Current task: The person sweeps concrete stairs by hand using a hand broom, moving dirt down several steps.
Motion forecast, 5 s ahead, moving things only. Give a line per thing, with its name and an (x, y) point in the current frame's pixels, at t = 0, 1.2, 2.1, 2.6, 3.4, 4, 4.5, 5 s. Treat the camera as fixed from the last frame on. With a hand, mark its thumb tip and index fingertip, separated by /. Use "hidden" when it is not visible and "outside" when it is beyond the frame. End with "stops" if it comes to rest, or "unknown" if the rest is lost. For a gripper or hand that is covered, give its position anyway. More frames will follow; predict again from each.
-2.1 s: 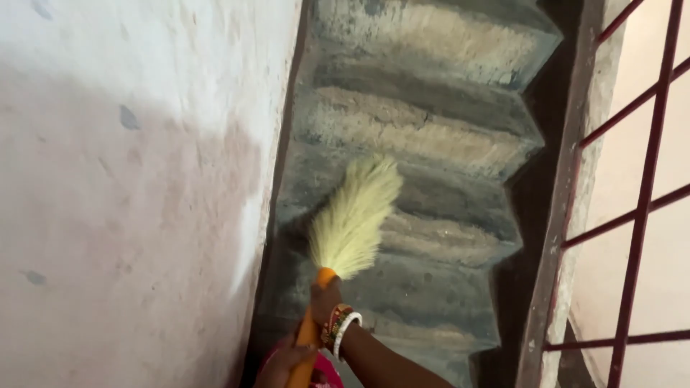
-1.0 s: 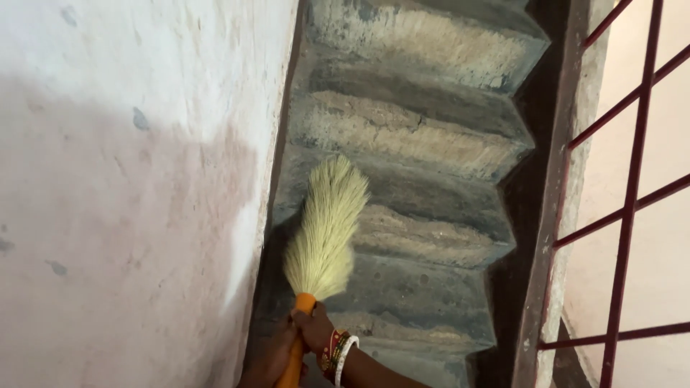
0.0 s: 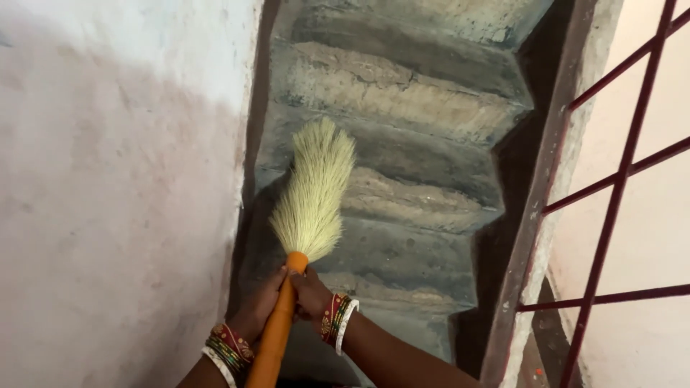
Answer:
orange-handled broom with pale yellow bristles: (296, 262) (362, 266) (351, 237) (342, 196) (429, 211) (424, 218) (412, 216) (463, 224)
left hand: (285, 264)/(302, 272) (351, 272)/(359, 264) (349, 244)/(358, 242) (358, 206)/(358, 223) (477, 224)/(472, 227) (449, 222)/(443, 233) (439, 220)/(442, 230) (504, 236)/(491, 243)
right hand: (292, 268)/(290, 268) (359, 266)/(350, 274) (347, 243)/(322, 248) (336, 170)/(318, 178) (402, 193)/(393, 193) (418, 234)/(410, 230) (402, 227)/(395, 227) (460, 240)/(447, 238)

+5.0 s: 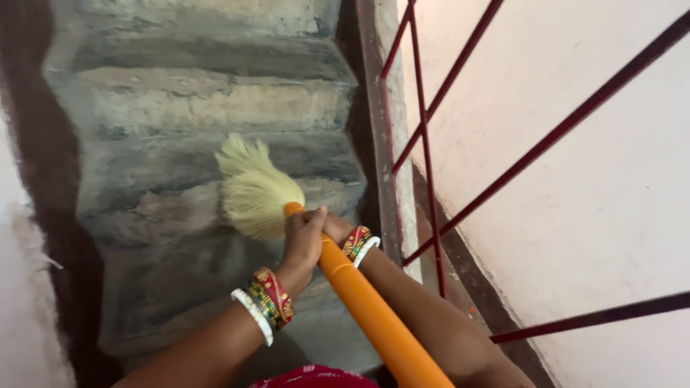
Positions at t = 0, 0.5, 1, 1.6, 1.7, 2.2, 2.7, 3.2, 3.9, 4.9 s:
orange-handled broom with pale yellow bristles: (293, 210) (307, 211) (261, 218) (280, 219) (274, 218) (355, 213) (358, 213) (249, 215) (200, 226) (353, 214)
left hand: (321, 209)/(321, 219) (330, 208)/(329, 218) (283, 219)/(283, 225) (297, 225)/(296, 228) (289, 223)/(291, 225) (383, 224)/(362, 218) (387, 228)/(360, 217) (277, 221)/(254, 217) (223, 235)/(215, 227) (387, 227)/(359, 217)
right hand: (301, 226)/(293, 228) (312, 230)/(306, 230) (267, 237)/(263, 234) (287, 240)/(284, 240) (280, 235)/(278, 240) (362, 227)/(354, 228) (364, 234)/(357, 230) (262, 219)/(251, 231) (224, 228)/(215, 239) (366, 234)/(357, 232)

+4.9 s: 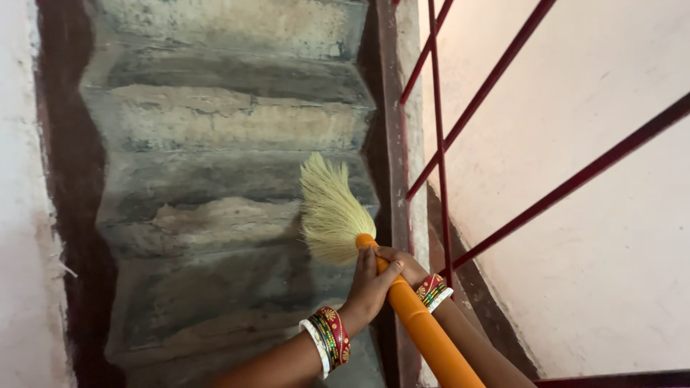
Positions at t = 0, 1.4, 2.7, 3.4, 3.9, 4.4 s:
orange-handled broom with pale yellow bristles: (365, 241) (320, 225) (157, 250) (181, 262) (244, 228) (205, 192)
left hand: (398, 260)/(371, 245) (332, 250)/(332, 230) (113, 247)/(160, 262) (194, 300)/(170, 276) (270, 270)/(258, 250) (218, 256)/(213, 228)
right hand: (377, 262)/(369, 259) (320, 247)/(317, 237) (143, 273)/(139, 251) (189, 268)/(177, 257) (249, 231)/(238, 222) (210, 193)/(200, 181)

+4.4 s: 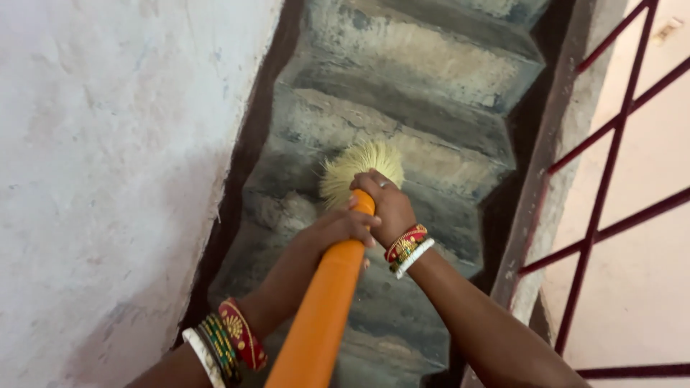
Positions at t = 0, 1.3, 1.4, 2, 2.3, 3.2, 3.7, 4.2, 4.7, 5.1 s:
orange-handled broom with pale yellow bristles: (361, 200) (323, 229) (304, 231) (333, 244) (346, 246) (377, 250) (319, 245) (368, 248) (281, 219) (400, 253)
left hand: (359, 262)/(367, 237) (303, 286)/(309, 254) (289, 285)/(295, 251) (322, 304)/(328, 280) (329, 308)/(335, 280) (381, 314)/(383, 285) (313, 306)/(326, 278) (358, 307)/(373, 278) (269, 290)/(280, 248) (393, 308)/(411, 275)
right hand: (356, 200)/(353, 187) (322, 234)/(322, 220) (305, 234)/(303, 221) (334, 247)/(332, 233) (346, 248)/(346, 236) (371, 252)/(368, 237) (319, 247)/(314, 231) (370, 250)/(366, 236) (287, 221)/(281, 211) (395, 251)/(394, 241)

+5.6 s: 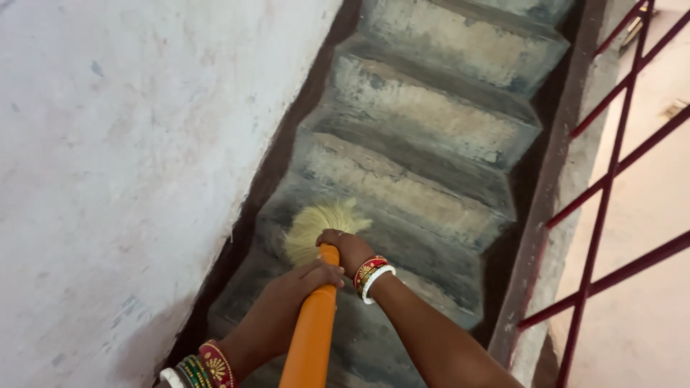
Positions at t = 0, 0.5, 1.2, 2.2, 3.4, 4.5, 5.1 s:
orange-handled broom with pale yellow bristles: (329, 253) (408, 297) (306, 278) (289, 289) outside (280, 327) (381, 384)
left hand: (333, 313)/(340, 284) (411, 353)/(427, 324) (292, 333)/(309, 312) (266, 349)/(270, 330) outside outside outside
right hand: (326, 254)/(320, 244) (401, 300)/(397, 286) (306, 282)/(299, 267) (290, 291)/(288, 277) (328, 364)/(322, 352) (287, 307)/(278, 292) (388, 360)/(384, 346)

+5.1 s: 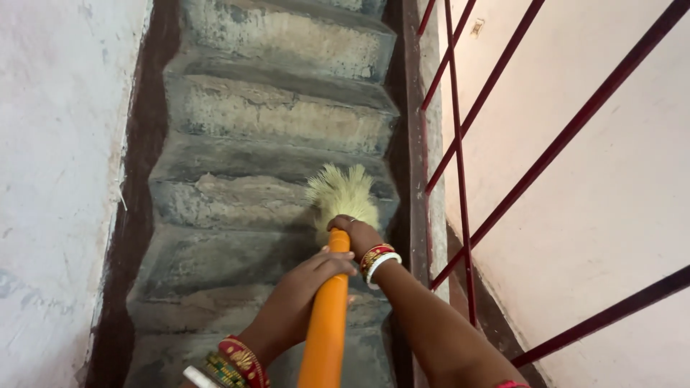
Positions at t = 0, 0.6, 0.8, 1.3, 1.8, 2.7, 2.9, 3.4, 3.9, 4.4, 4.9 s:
orange-handled broom with pale yellow bristles: (339, 239) (335, 249) (376, 253) (318, 229) (348, 235) (275, 230) (288, 235) (356, 235) (215, 228) (235, 229) (228, 232)
left hand: (351, 299)/(350, 272) (332, 316)/(340, 292) (379, 318)/(389, 294) (316, 311)/(328, 283) (363, 311)/(372, 283) (286, 313)/(295, 282) (306, 313)/(312, 283) (371, 303)/(376, 276) (228, 306)/(231, 273) (245, 313)/(248, 278) (240, 322)/(245, 287)
right hand: (338, 238)/(331, 229) (333, 247)/(326, 237) (370, 250)/(363, 240) (313, 227)/(305, 215) (344, 234)/(333, 224) (271, 233)/(262, 223) (284, 234)/(274, 224) (354, 238)/(345, 228) (219, 230)/(207, 221) (239, 231)/(227, 222) (232, 232)/(219, 225)

